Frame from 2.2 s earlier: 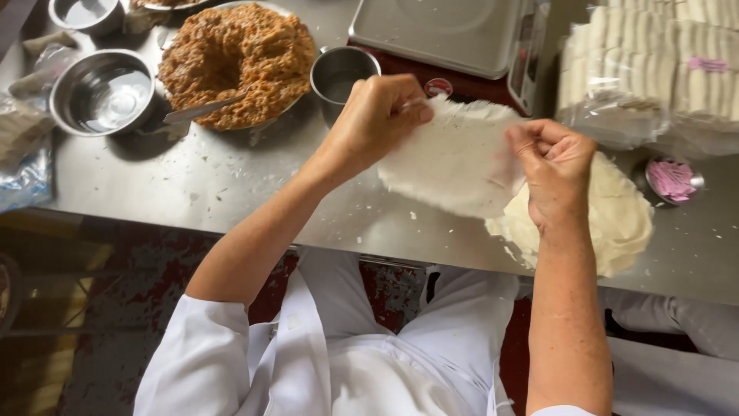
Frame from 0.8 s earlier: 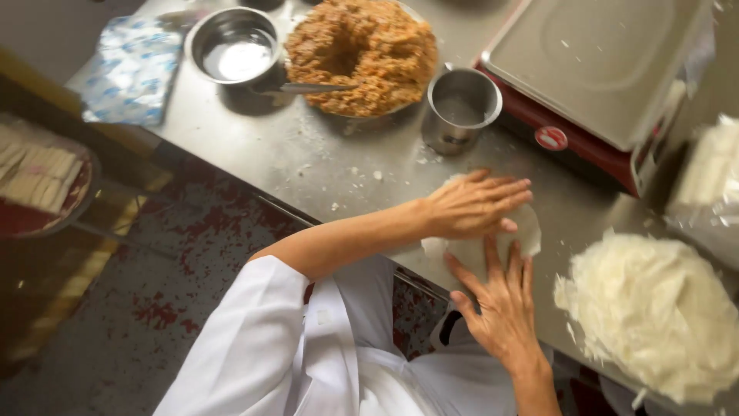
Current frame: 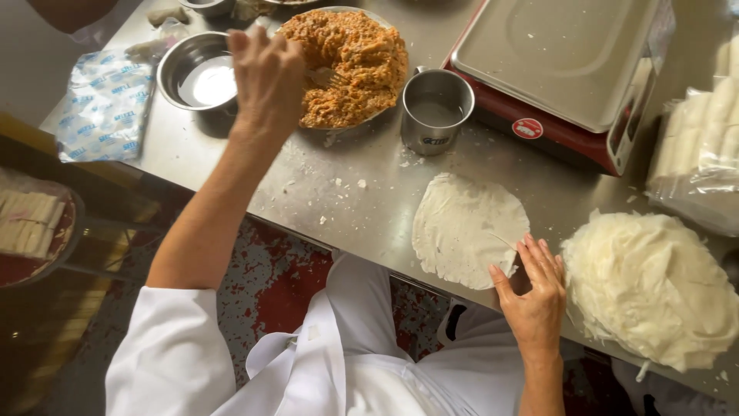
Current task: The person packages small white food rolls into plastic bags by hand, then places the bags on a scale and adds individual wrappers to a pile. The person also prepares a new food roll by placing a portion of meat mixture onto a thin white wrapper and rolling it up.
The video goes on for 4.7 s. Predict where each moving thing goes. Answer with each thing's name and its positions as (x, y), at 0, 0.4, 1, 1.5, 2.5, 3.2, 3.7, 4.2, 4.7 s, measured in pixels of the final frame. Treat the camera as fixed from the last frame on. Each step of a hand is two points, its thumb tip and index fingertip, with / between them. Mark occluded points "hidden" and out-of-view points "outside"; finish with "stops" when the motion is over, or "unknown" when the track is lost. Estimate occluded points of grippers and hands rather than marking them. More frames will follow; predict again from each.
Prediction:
thin white wrapper / food roll: (470, 229) (469, 230) (470, 229) (472, 229) (471, 231) (474, 217) stops
metal fork: (314, 79) (301, 71) (289, 70) (415, 199) hidden (301, 108) stops
portion of meat filling: hidden hidden hidden (457, 219) (462, 244) (466, 236) hidden hidden hidden
left hand: (286, 70)/(288, 73) (274, 60)/(275, 75) (273, 71)/(268, 77) (396, 191)/(400, 187) (272, 85)/(272, 77) (433, 229)/(429, 238) (435, 207)/(431, 207) (465, 236)/(461, 230) (436, 213)/(433, 212)
right hand: (491, 270)/(518, 244) (489, 270)/(517, 244) (502, 271)/(506, 269) (506, 272)/(512, 273) (487, 292)/(488, 282) (499, 253)/(501, 254) (500, 238)/(511, 239) (471, 244)/(475, 231) (500, 239)/(512, 252)

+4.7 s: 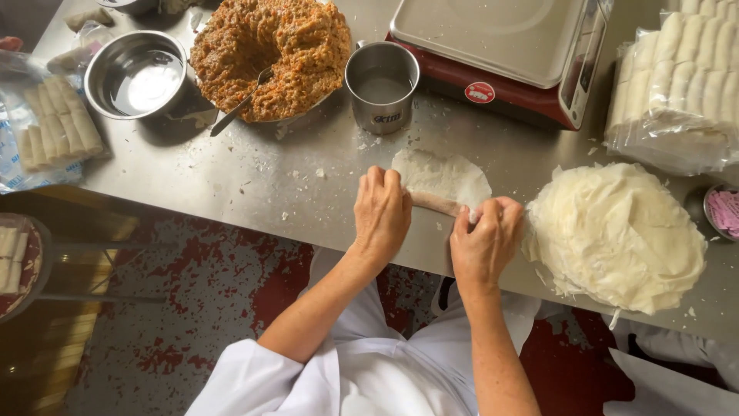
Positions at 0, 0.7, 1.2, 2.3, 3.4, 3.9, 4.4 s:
thin white wrapper / food roll: (440, 188) (439, 175) (437, 181) (441, 178) (443, 176) (451, 169) (450, 165)
left hand: (399, 194)/(395, 195) (416, 205)/(438, 188) (452, 98)/(408, 107) (430, 204)/(431, 203) (437, 168)/(438, 172) (426, 174)/(439, 168) (426, 155)/(444, 158)
right hand: (466, 212)/(477, 224) (437, 198)/(435, 188) (434, 206)/(431, 190) (435, 205)/(445, 190) (453, 174)/(446, 174) (456, 178)/(459, 171) (463, 166)/(460, 162)

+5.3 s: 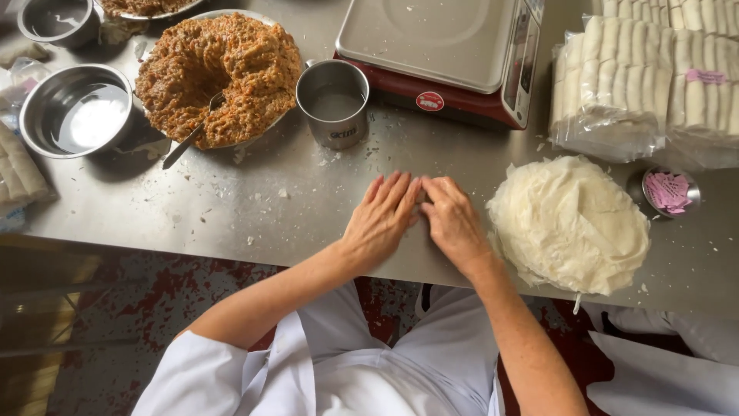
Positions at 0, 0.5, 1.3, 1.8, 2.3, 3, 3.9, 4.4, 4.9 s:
thin white wrapper / food roll: (420, 199) (396, 188) (358, 172) (345, 183) (345, 183) (345, 183) (345, 183) (336, 184) (371, 188)
clear plastic bag of white rolls: (612, 81) (612, 81) (518, 164) (424, 217) (425, 212) (417, 216) (521, 232) (588, 242) (532, 236)
small white food roll: hidden hidden hidden hidden hidden hidden (400, 244) (422, 146) (422, 146)
left hand: (417, 216)/(418, 181) (394, 174)/(393, 157) (338, 186)/(345, 172) (387, 274)/(378, 250) (387, 266)/(392, 248) (387, 248)/(406, 223) (389, 263)/(382, 251) (402, 174)/(391, 162) (357, 209)/(362, 198)
right hand: (420, 205)/(418, 184) (617, 136)/(671, 90) (626, 150)/(598, 143) (422, 280)/(447, 272) (424, 279)/(456, 261) (459, 242)/(433, 245) (514, 226)/(541, 217) (589, 232)/(606, 218) (543, 225)/(564, 218)

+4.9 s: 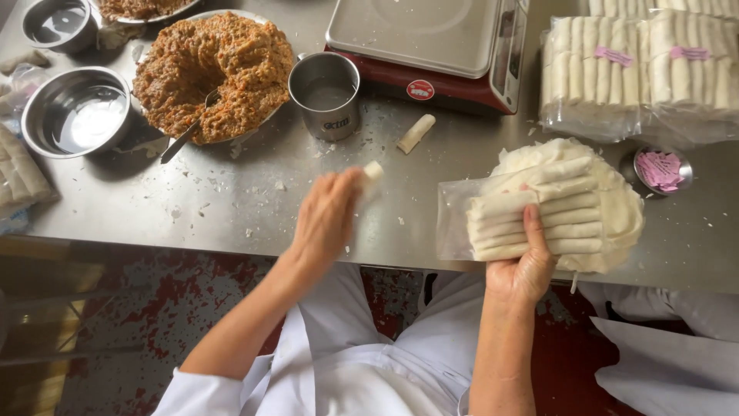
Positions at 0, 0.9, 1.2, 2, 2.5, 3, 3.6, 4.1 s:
thin white wrapper / food roll: (368, 176) (462, 240) hidden hidden hidden hidden hidden hidden
clear plastic bag of white rolls: (529, 215) (511, 246) (491, 233) (426, 207) (429, 203) (432, 200) outside outside
left hand: (355, 194)/(359, 183) (444, 258)/(459, 264) (420, 256)/(436, 258) (393, 239)/(394, 205) (400, 238)/(407, 211) (419, 159)/(430, 161) outside (398, 30)/(401, 1)
right hand: (538, 200)/(559, 193) (500, 239)/(528, 218) (475, 225)/(501, 198) (405, 270)/(455, 194) (406, 240)/(450, 206) (521, 258)/(553, 229) (654, 183)/(666, 178) (657, 177)/(672, 169)

